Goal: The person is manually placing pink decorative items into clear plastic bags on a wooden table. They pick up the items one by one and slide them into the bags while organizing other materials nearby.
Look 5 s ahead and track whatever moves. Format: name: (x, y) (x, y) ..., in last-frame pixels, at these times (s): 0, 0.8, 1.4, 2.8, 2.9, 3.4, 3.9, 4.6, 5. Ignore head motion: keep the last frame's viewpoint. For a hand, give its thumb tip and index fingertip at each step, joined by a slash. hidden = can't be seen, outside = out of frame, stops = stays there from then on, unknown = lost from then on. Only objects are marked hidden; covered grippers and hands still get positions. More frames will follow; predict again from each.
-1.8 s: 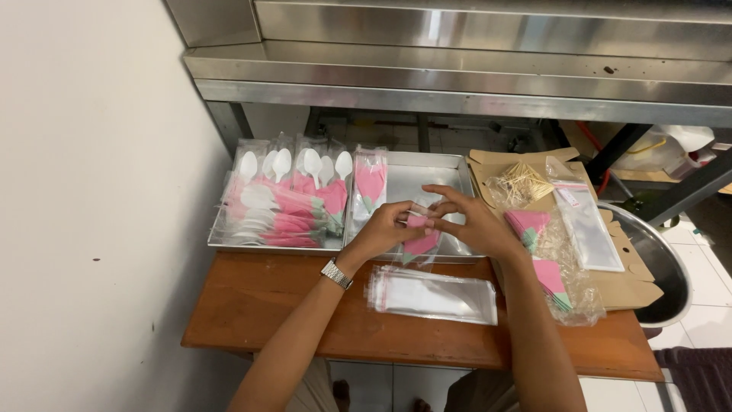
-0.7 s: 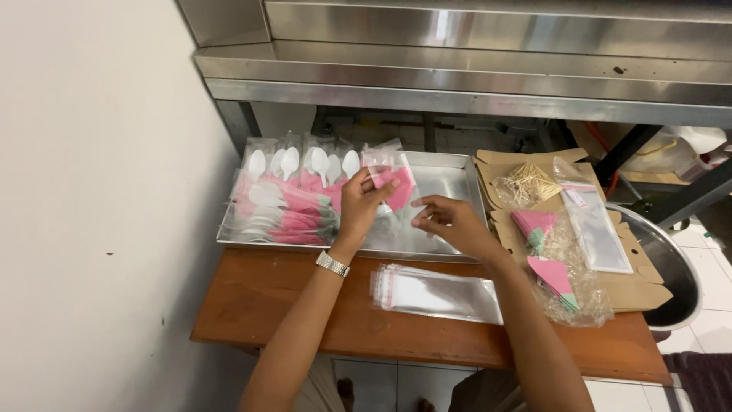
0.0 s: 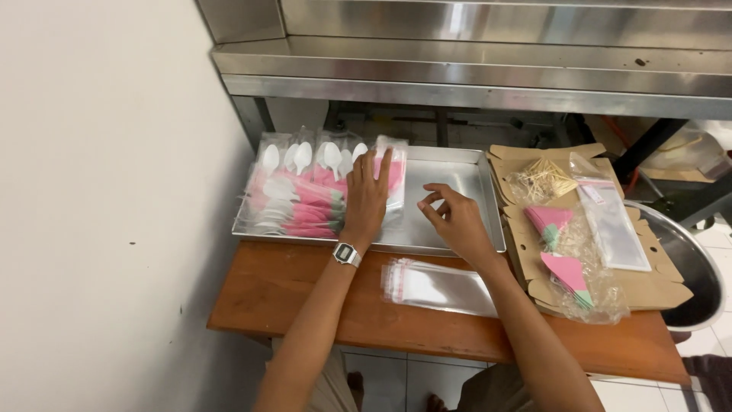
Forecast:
clear plastic bag: hidden hidden (426, 285) (433, 209) (431, 210) (424, 211) (414, 233) (424, 222) (427, 234)
pink and green folded napkin: hidden hidden hidden hidden hidden hidden (568, 275) (568, 275) (565, 260)
left hand: (384, 188)/(392, 153) (405, 207)/(405, 199) (425, 207)/(422, 207) (430, 185)/(434, 186) (432, 186)/(433, 184) (433, 189)/(432, 184) (435, 191)/(431, 181) (435, 196)/(434, 190) (440, 197)/(439, 193)
right hand: (422, 206)/(422, 191) (419, 217)/(417, 214) (420, 296)/(414, 270) (441, 191)/(439, 192) (448, 183)/(444, 186) (443, 189)/(448, 183) (434, 201)/(440, 193) (473, 181)/(474, 179) (546, 260)/(558, 254)

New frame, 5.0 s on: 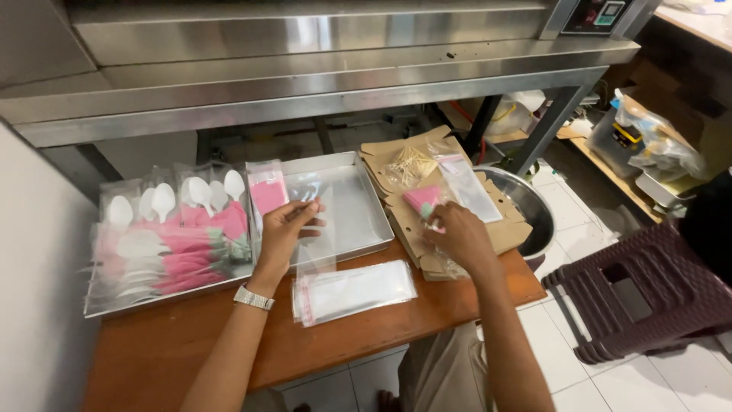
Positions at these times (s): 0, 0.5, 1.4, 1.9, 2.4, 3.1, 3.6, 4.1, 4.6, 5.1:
clear plastic bag: (315, 243) (317, 231) (314, 235) (309, 234) (307, 240) (314, 248) (316, 251) (301, 251) (306, 247) (305, 248)
pink and green folded napkin: (438, 229) (439, 230) (464, 217) (429, 186) (342, 151) (342, 169) (330, 183) (325, 194) (326, 197) (321, 201)
left hand: (316, 203)/(316, 200) (321, 205)/(322, 202) (313, 204)/(315, 197) (311, 200)/(313, 196) (318, 203)/(314, 198) (327, 218)/(321, 205) (327, 216)/(319, 206) (322, 213)/(318, 212) (324, 214)/(323, 217) (323, 216)/(322, 219)
right hand: (424, 234)/(431, 225) (442, 237)/(445, 239) (479, 203)/(480, 205) (426, 185)/(440, 172) (341, 152)/(347, 146) (341, 171)/(347, 164) (327, 185)/(334, 177) (327, 203)/(324, 195) (328, 207)/(320, 182) (328, 211)/(318, 180)

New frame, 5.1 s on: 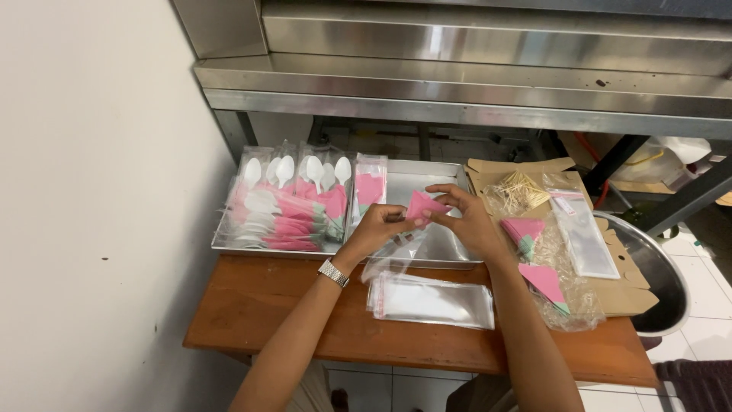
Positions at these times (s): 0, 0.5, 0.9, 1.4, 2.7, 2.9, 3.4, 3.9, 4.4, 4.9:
clear plastic bag: (395, 248) (400, 249) (399, 251) (400, 250) (406, 245) (406, 246) (410, 243) (394, 212) (385, 193) (370, 187)
pink and green folded napkin: (422, 208) (421, 217) (421, 215) (419, 213) (415, 222) (416, 223) (414, 227) (394, 202) (384, 186) (370, 184)
left hand: (419, 224)/(417, 226) (423, 236)/(421, 229) (420, 234)/(418, 226) (412, 225)/(413, 215) (423, 231)/(423, 218) (423, 233)/(425, 221) (425, 234)/(427, 220) (393, 200)/(390, 194) (382, 207)/(371, 165) (381, 220)/(389, 210)
right hand: (426, 219)/(424, 188) (426, 225)/(422, 190) (425, 228)/(421, 193) (419, 225)/(420, 194) (425, 228)/(425, 189) (425, 229)/(426, 190) (425, 230)/(423, 189) (412, 224)/(409, 206) (396, 219)/(400, 196) (394, 241)/(390, 225)

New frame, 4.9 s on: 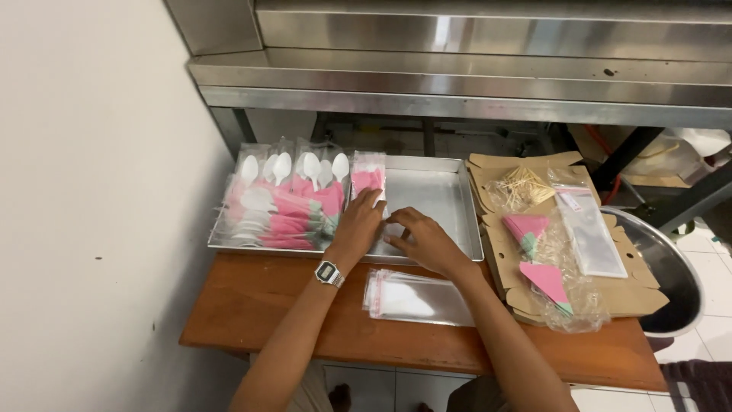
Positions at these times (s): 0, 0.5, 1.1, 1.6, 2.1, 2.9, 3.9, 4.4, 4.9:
clear plastic bag: hidden hidden hidden (423, 307) (392, 308) (405, 336) (406, 329) (423, 229) (412, 224)
left hand: (377, 217)/(385, 207) (380, 211)/(383, 201) (396, 221)/(403, 217) (393, 214)/(401, 210) (387, 212)/(393, 211) (396, 207)/(401, 207) (397, 210)/(401, 207) (388, 182)/(419, 195) (412, 207)/(414, 202)
right hand: (388, 239)/(385, 223) (391, 238)/(390, 229) (422, 225)/(411, 222) (390, 296)/(395, 282) (379, 318)/(376, 298) (376, 302)/(378, 289) (401, 316)/(393, 309) (431, 205)/(432, 198) (426, 203)/(429, 200)

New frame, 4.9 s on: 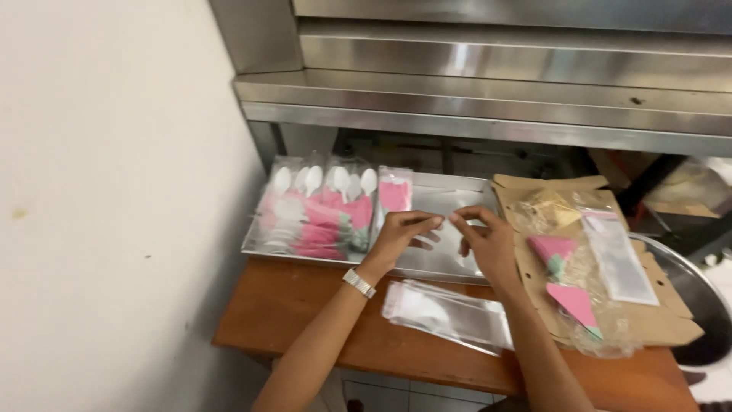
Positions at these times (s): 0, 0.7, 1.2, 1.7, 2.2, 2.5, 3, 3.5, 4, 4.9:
clear plastic bag: (440, 238) (433, 239) (436, 240) (443, 240) (452, 236) (452, 237) (441, 235) (438, 239) (438, 251) (442, 257)
left hand: (441, 221)/(442, 217) (430, 209)/(432, 209) (432, 211)/(433, 209) (435, 214)/(430, 207) (421, 229)/(418, 219) (420, 233)/(418, 220) (434, 219)/(431, 207) (436, 220)/(429, 205) (435, 213)/(432, 209) (455, 231)/(451, 231)
right hand: (453, 218)/(456, 216) (443, 224)/(444, 224) (439, 226)/(440, 227) (451, 219)/(452, 223) (454, 219)/(457, 225) (453, 221)/(457, 225) (450, 220)/(453, 226) (445, 222)/(447, 224) (442, 224)/(445, 222) (558, 289)/(565, 284)

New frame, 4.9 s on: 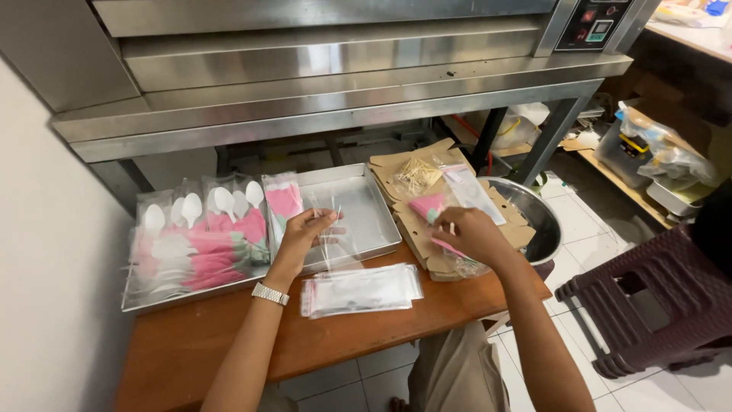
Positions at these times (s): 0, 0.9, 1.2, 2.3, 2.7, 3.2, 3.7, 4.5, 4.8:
pink and green folded napkin: (448, 245) (447, 237) (458, 230) (340, 173) (354, 179) (359, 180) (352, 187) (349, 192) (343, 200)
right hand: (432, 233)/(437, 227) (449, 244)/(448, 240) (465, 224)/(465, 221) (346, 183)/(347, 164) (352, 188)/(360, 172) (360, 188)/(367, 191) (353, 193)/(361, 193) (352, 199)/(360, 202) (345, 205)/(350, 204)

